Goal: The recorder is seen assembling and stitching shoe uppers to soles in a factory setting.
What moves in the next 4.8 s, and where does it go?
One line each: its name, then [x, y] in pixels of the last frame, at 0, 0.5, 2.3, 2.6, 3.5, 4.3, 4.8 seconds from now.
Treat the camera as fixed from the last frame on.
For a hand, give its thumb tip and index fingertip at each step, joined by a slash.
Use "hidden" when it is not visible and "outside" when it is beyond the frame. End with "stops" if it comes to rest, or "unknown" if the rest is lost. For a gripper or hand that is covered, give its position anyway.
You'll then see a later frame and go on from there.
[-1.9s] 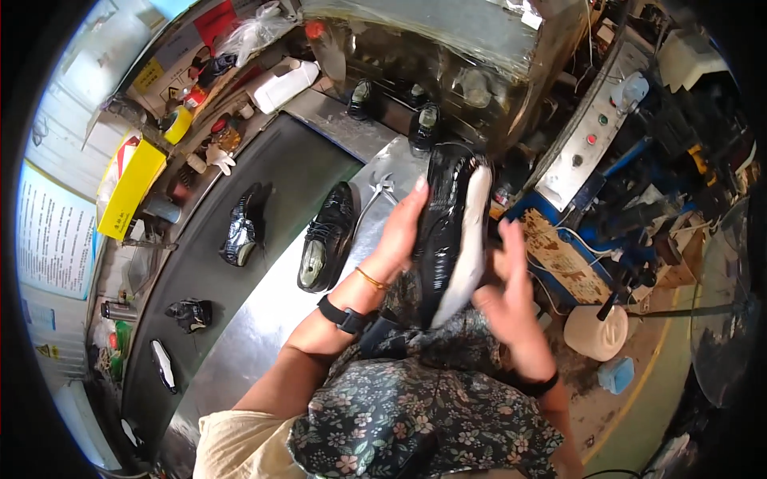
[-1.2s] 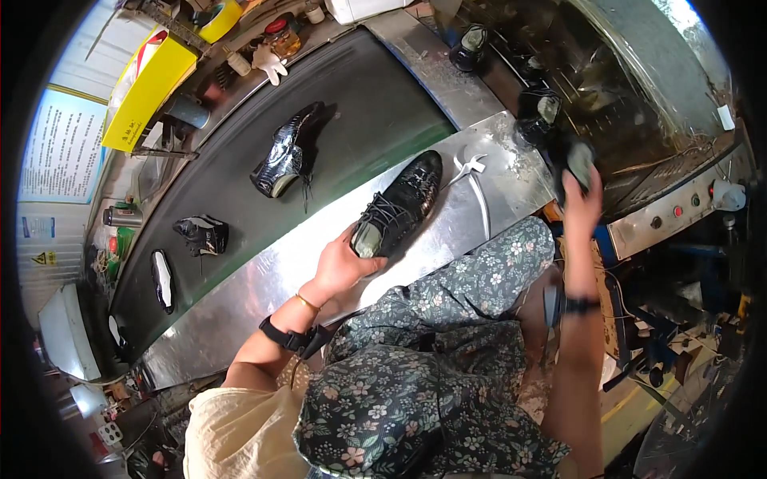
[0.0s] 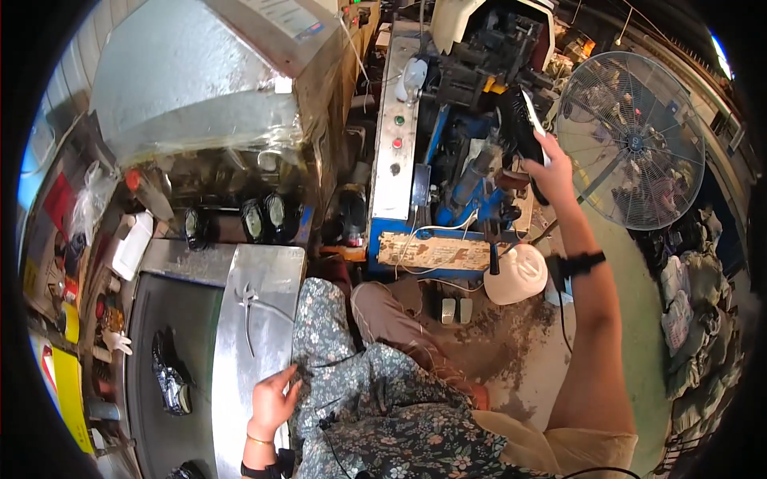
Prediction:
glossy black lace-up shoe: [525, 134] [514, 124] [459, 149] stops
glossy black lace-up shoe: [170, 371] [170, 371] [361, 364] [357, 357] [346, 365] [340, 357] [329, 364]
left hand: [299, 383]/[294, 368] [320, 379]/[316, 365] [312, 312]/[329, 311] [332, 315]/[321, 302] [320, 339]/[310, 317] [290, 322]/[293, 309] [314, 358]/[299, 351]
right hand: [525, 166]/[531, 135] [499, 162]/[508, 134] [330, 331]/[332, 321] [340, 329]/[334, 313] [342, 333]/[338, 352] [339, 339]/[333, 332] [325, 336]/[325, 324]

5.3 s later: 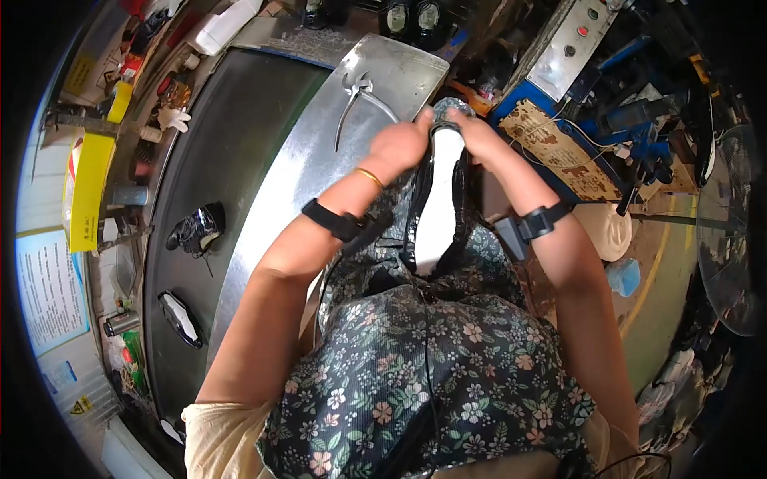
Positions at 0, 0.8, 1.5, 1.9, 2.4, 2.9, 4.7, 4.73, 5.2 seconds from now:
glossy black lace-up shoe: [707, 150] [697, 131] [687, 116] [456, 216] [442, 63] [354, 12] stops
glossy black lace-up shoe: [439, 199] [362, 156] [309, 155] [309, 155] [321, 151] [313, 141] [466, 236] [467, 236] [478, 233]
metal lasting pliers: [358, 99] [358, 99] [358, 99] [358, 99] [358, 99] [356, 94] [513, 228] [513, 227] [510, 240]
left hand: [430, 112]/[413, 141] [372, 169]/[330, 158] [430, 212]/[422, 183] [448, 221]/[436, 188] [336, 176]/[304, 166] [336, 150]/[291, 135] [480, 238]/[488, 210] [479, 239]/[488, 210] [496, 229]/[497, 214]
right hand: [455, 104]/[450, 131] [607, 63]/[603, 51] [680, 144]/[701, 129] [518, 208]/[493, 160] [502, 73]/[484, 64] [354, 127]/[363, 109] [529, 257]/[535, 264] [527, 257]/[534, 260] [517, 249]/[523, 242]

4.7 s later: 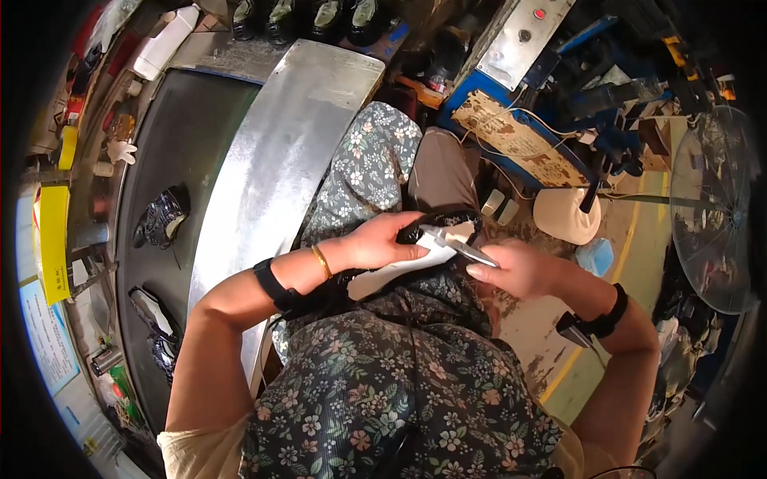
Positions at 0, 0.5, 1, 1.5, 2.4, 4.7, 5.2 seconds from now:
glossy black lace-up shoe: [410, 256] [419, 255] [419, 265] [376, 198] [335, 259] hidden hidden
glossy black lace-up shoe: [162, 217] [162, 217] [162, 217] [162, 217] [162, 217] [162, 217] [164, 148]
metal lasting pliers: [458, 245] [459, 253] [468, 262] [539, 211] [381, 164] [279, 131] [279, 131]
left hand: [424, 257]/[433, 222] [439, 248]/[443, 228] [435, 263]/[436, 230] [352, 214]/[367, 163] [302, 291]/[320, 261] [165, 220]/[145, 197] [193, 176]/[178, 181]
right hand: [477, 273]/[486, 273] [469, 258]/[475, 251] [463, 290]/[473, 292] [510, 244]/[498, 248] [388, 204]/[400, 222] unknown

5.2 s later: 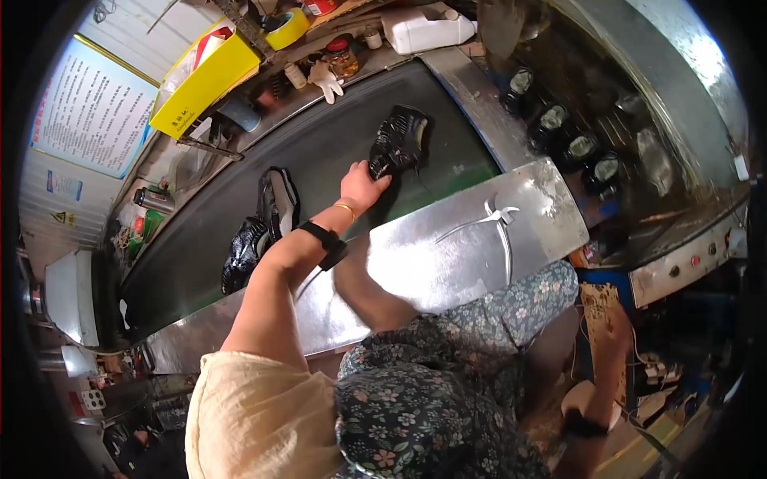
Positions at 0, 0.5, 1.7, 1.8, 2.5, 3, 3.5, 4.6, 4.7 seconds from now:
glossy black lace-up shoe: [397, 143] [522, 372] [518, 377] [506, 374] [527, 372] [509, 346] [504, 416] [507, 398] [507, 398]
metal lasting pliers: [496, 224] [496, 224] [496, 224] [496, 224] [496, 224] [496, 224] [496, 224] [533, 415] [533, 414]
left hand: [388, 176]/[369, 165] [491, 255]/[528, 290] [531, 322]/[538, 292] [518, 333]/[528, 304] [535, 300]/[544, 290] [501, 314]/[489, 293] [517, 384]/[528, 345] [499, 402]/[531, 374] [498, 403]/[532, 375]
right hand: [606, 327]/[611, 315] [564, 309]/[575, 293] [551, 336]/[529, 328] [535, 335]/[503, 336] [507, 367]/[528, 335] [497, 336]/[520, 313] [521, 399]/[532, 350] [525, 434]/[529, 436] [525, 431]/[533, 431]

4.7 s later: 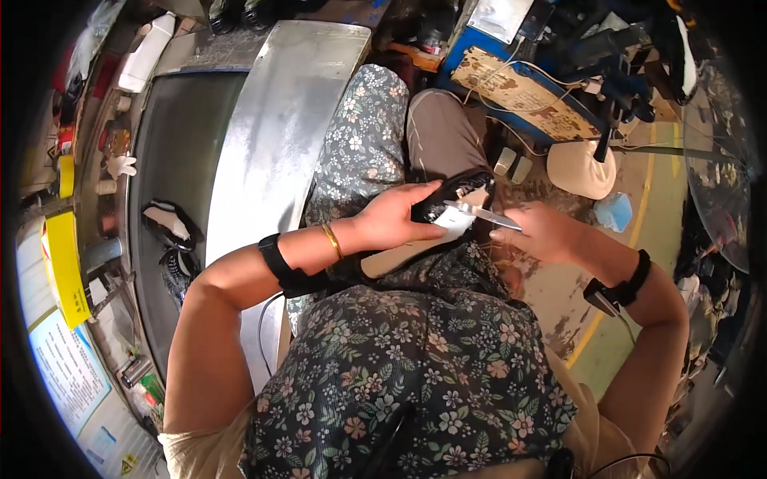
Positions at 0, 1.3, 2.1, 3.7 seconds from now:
glossy black lace-up shoe: [259, 11] [259, 11] [259, 11] outside
glossy black lace-up shoe: [682, 60] [682, 60] [680, 46] [265, 4]
glossy black lace-up shoe: [425, 225] [349, 177] [260, 143] [260, 143]
metal lasting pliers: [483, 214] [450, 109] hidden hidden
glossy black lace-up shoe: [223, 14] [223, 14] [223, 14] outside
left hand: [437, 235]/[442, 181] [386, 163]/[365, 127] [336, 206]/[335, 183] [242, 6]/[224, 3]
right hand: [496, 237]/[510, 230] [446, 165]/[455, 160] [671, 57]/[683, 64] [245, 32]/outside

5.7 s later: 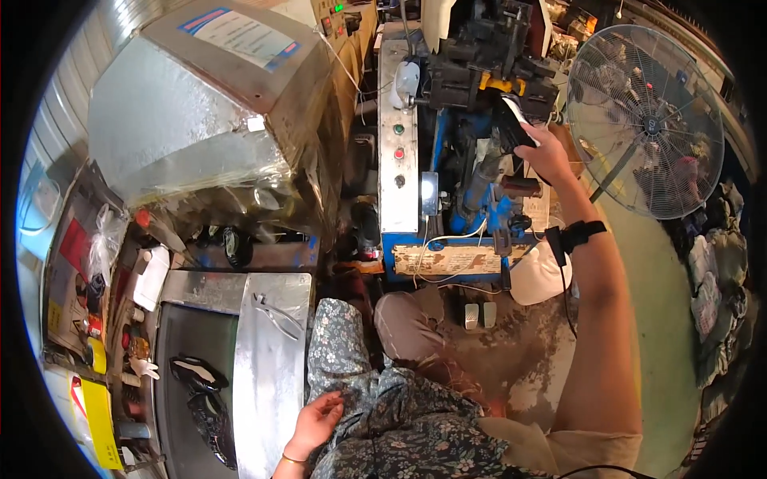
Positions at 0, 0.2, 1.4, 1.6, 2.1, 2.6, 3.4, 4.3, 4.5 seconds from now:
glossy black lace-up shoe: [515, 123] [510, 121] [490, 143] stops
glossy black lace-up shoe: [213, 428] [213, 428] [210, 418] [233, 404] [342, 389] [332, 387] [341, 384] stops
left hand: [341, 409]/[338, 395] [355, 406]/[353, 392] [226, 438]/[225, 427] [236, 436]/[250, 415] [304, 338]/[330, 338] [319, 357]/[308, 337] [327, 358]/[320, 340] [331, 397]/[324, 402] [313, 379]/[325, 400]
right hand: [521, 148]/[524, 122] [503, 158]/[511, 126] [415, 207]/[404, 193] [311, 325]/[293, 293] [325, 367]/[323, 348] [326, 370]/[325, 342] [341, 369]/[348, 362] [343, 388]/[352, 363] [349, 375]/[354, 365]

